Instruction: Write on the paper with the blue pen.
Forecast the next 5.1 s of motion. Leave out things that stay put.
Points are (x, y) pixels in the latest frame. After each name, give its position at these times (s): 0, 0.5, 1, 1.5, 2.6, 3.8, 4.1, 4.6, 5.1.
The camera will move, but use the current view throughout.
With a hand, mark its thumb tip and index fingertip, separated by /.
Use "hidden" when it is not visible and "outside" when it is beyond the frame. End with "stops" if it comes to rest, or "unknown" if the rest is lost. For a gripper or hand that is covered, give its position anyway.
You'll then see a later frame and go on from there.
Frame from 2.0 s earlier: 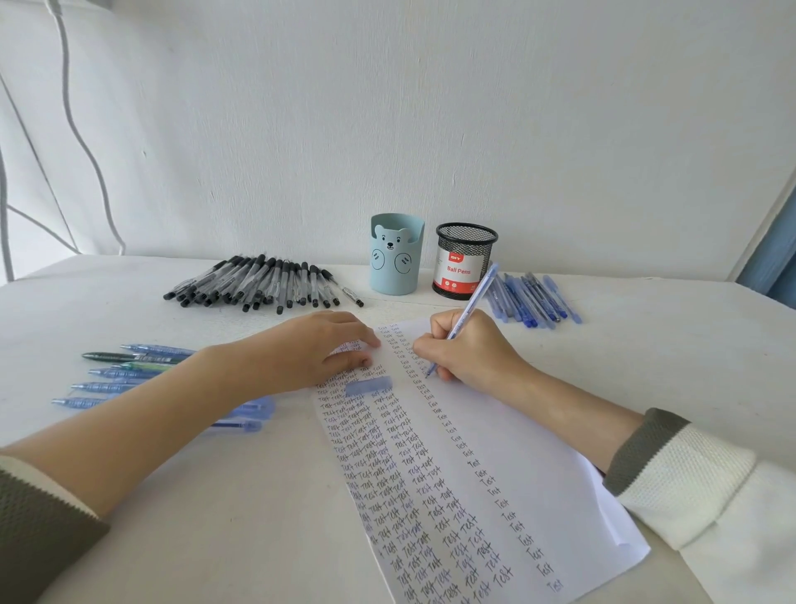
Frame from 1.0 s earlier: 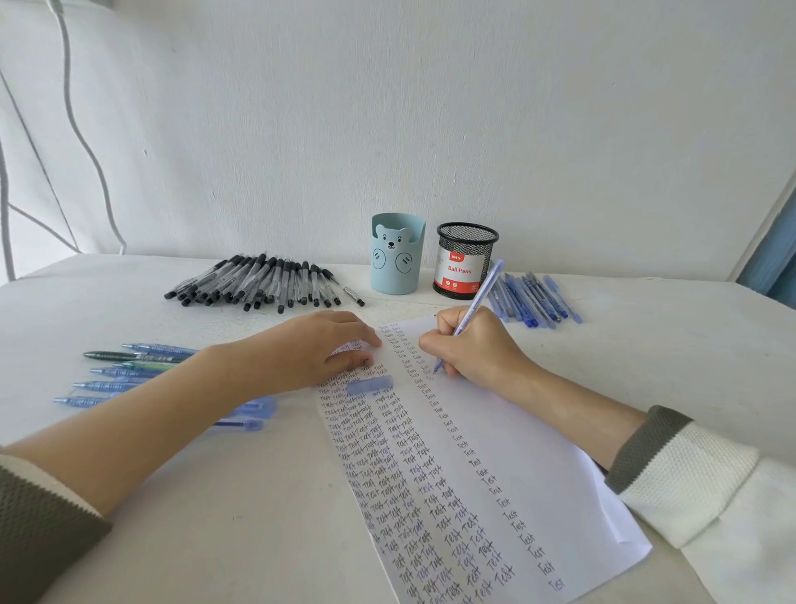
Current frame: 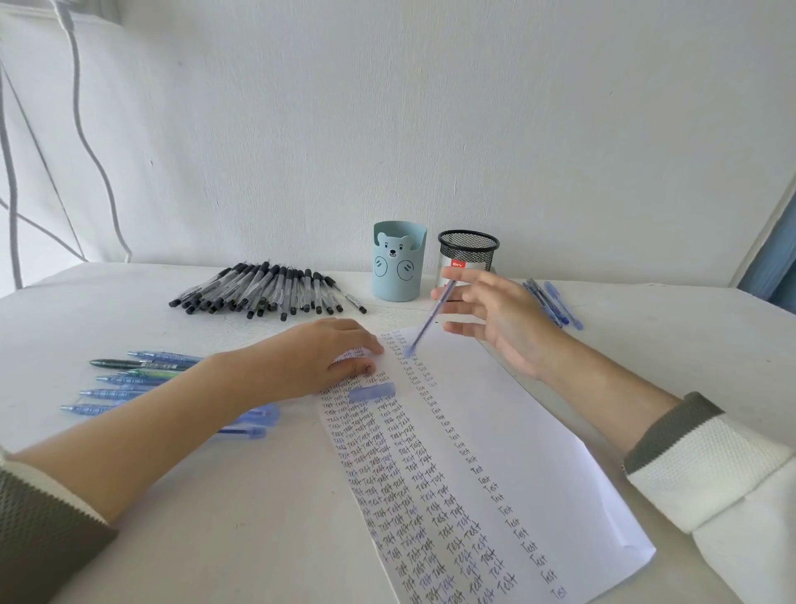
light blue stick pen: (432, 316) (433, 368) (389, 394) (488, 302) hidden hidden hidden hidden hidden
translucent blue pen cap: (372, 392) (372, 392) (360, 404) (475, 261) hidden hidden hidden hidden hidden
blue retractable pen: hidden hidden hidden hidden hidden (223, 358) (373, 339) (387, 375) (465, 286)
left hand: (377, 364)/(382, 354) (375, 367)/(382, 352) (359, 353)/(377, 349) (326, 351)/(385, 346) (332, 337)/(375, 334) (270, 372)/(273, 362) (385, 355)/(387, 345) (351, 365)/(348, 355) (379, 390)/(393, 345)
right hand: (459, 292)/(440, 275) (430, 369)/(410, 371) (397, 386)/(358, 381) (479, 239)/(474, 287) (490, 276)/(488, 291) (440, 306)/(434, 310) (439, 315)/(434, 321) (390, 373)/(373, 377) (455, 233)/(455, 272)

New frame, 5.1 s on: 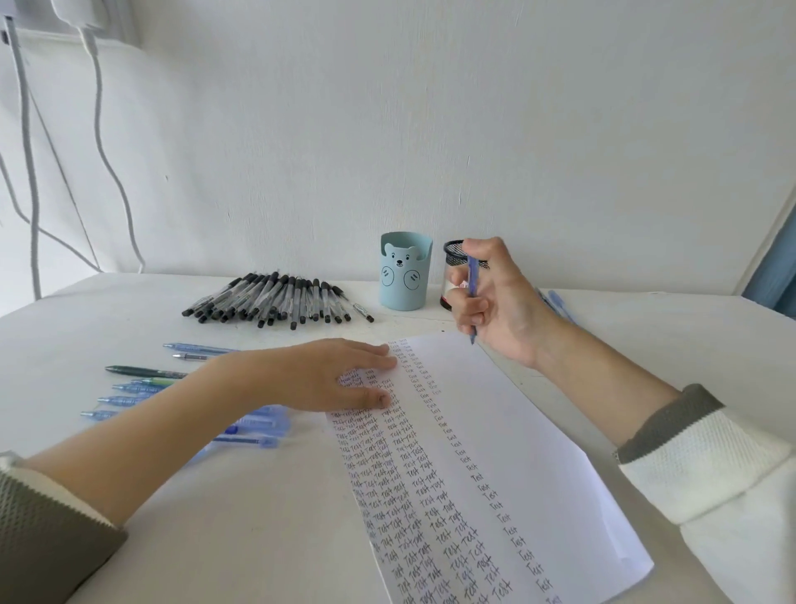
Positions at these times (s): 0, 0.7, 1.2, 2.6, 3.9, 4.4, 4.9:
blue retractable pen: (473, 296) (481, 330) (479, 337) (481, 335) (475, 308) (519, 294) (510, 310)
left hand: (389, 398)/(402, 354) (382, 379)/(400, 360) stops
right hand: (463, 246)/(462, 282) (442, 311)/(425, 342) (427, 362)/(455, 378) (431, 364)/(459, 377) (465, 282)/(466, 296) (525, 303)/(516, 300) (520, 316)/(504, 287)

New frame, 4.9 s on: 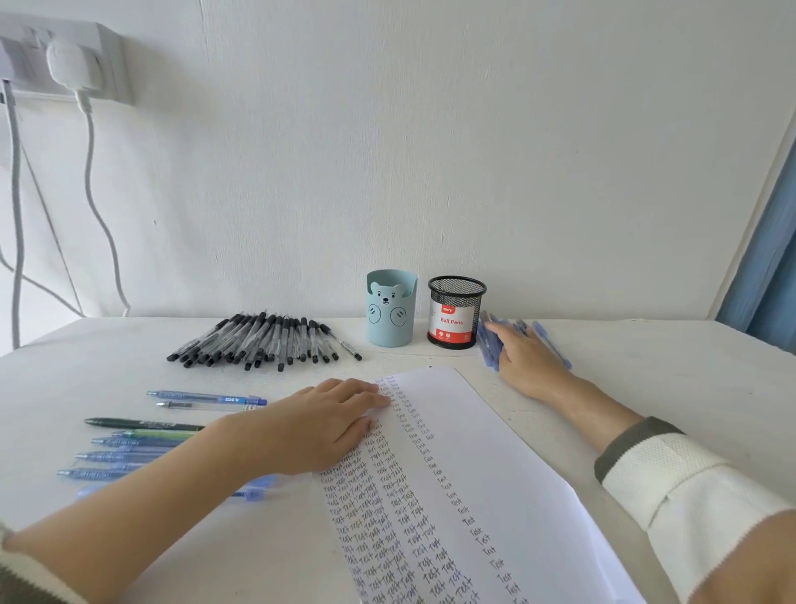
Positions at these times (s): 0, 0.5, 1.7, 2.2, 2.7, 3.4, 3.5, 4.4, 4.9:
blue retractable pen: (208, 397) (208, 397) (391, 431) (430, 339) (479, 339) (478, 379) (471, 378) stops
left hand: (373, 421)/(395, 395) (220, 360)/(245, 364) (341, 397)/(348, 394) (374, 420)/(376, 396) (389, 439)/(390, 404) (389, 433)/(400, 401) (391, 425)/(400, 396) stops
right hand: (505, 348)/(488, 320) (481, 333)/(462, 318) (400, 422)/(374, 436) (431, 336)/(414, 341) (463, 267)/(417, 303) (415, 397)/(438, 418) (426, 395)/(439, 421) (420, 408)/(444, 431) (424, 410)/(450, 424)

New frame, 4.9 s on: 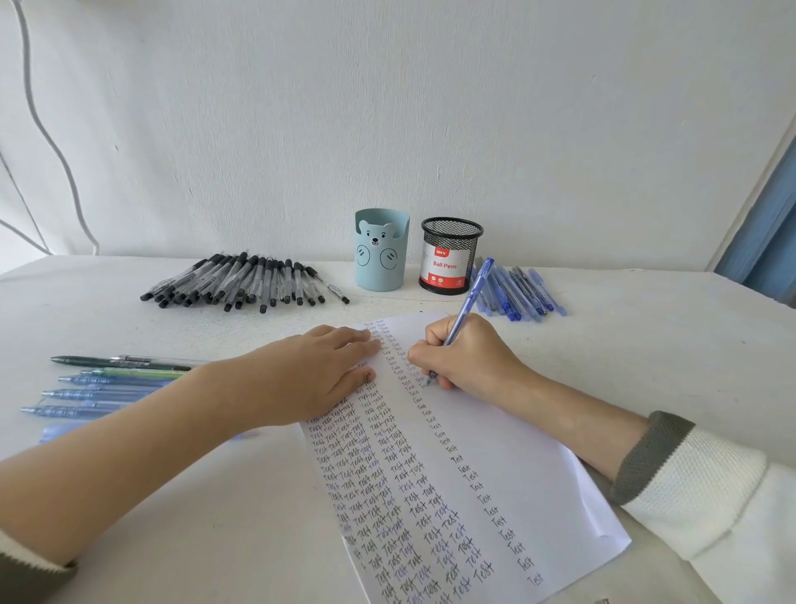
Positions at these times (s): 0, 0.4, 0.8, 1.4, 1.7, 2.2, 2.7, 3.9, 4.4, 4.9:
blue retractable pen: (461, 319) (463, 319) (479, 307) (457, 301) (455, 285) (511, 256) hidden hidden hidden hidden
white and silver pen: (155, 359) (155, 359) (155, 359) (155, 359) (155, 359) (155, 359) (155, 359) (349, 288) (381, 312) (380, 361)
left hand: (375, 369)/(387, 336) (373, 372)/(388, 337) (377, 371)/(387, 337) (372, 371)/(389, 336) (376, 369)/(387, 336) (368, 369)/(387, 335) (376, 370)/(387, 339) (350, 312)/(365, 307) (393, 339)/(412, 329) (374, 335)/(367, 331)
right hand: (412, 354)/(439, 367) (414, 352)/(440, 368) (422, 311)/(435, 354) (447, 282)/(426, 274) (447, 269)/(426, 259) (516, 268)/(510, 267) (480, 284)/(479, 292) (418, 328)/(400, 326) (429, 328)/(411, 321) (411, 336)/(405, 339)

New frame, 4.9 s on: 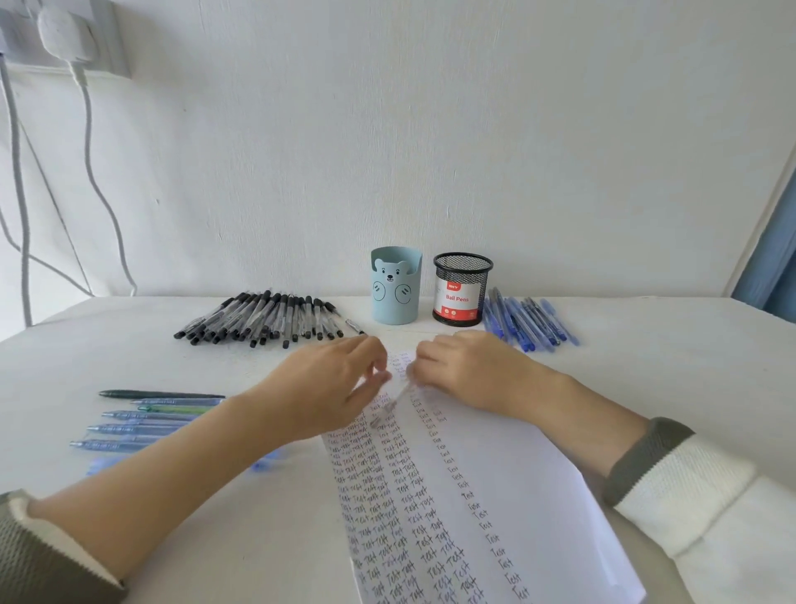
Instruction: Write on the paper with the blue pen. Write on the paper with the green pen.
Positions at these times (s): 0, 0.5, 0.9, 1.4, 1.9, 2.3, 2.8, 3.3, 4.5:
white and silver pen: (398, 395) (487, 352) (473, 355) (471, 354) (473, 353) (473, 353) (512, 339) (635, 364) outside
left hand: (392, 369)/(384, 365) (392, 395)/(396, 363) (390, 395)/(397, 364) (391, 396)/(398, 363) (390, 395)/(397, 364) (394, 396)/(398, 365) (382, 384)/(390, 368) (481, 323)/(489, 339) outside
right hand: (426, 369)/(421, 371) (422, 374)/(441, 382) (428, 385)/(456, 396) (431, 387)/(461, 396) (433, 385)/(463, 393) (437, 384)/(467, 392) (429, 342)/(453, 355) (570, 347)/(575, 344) outside

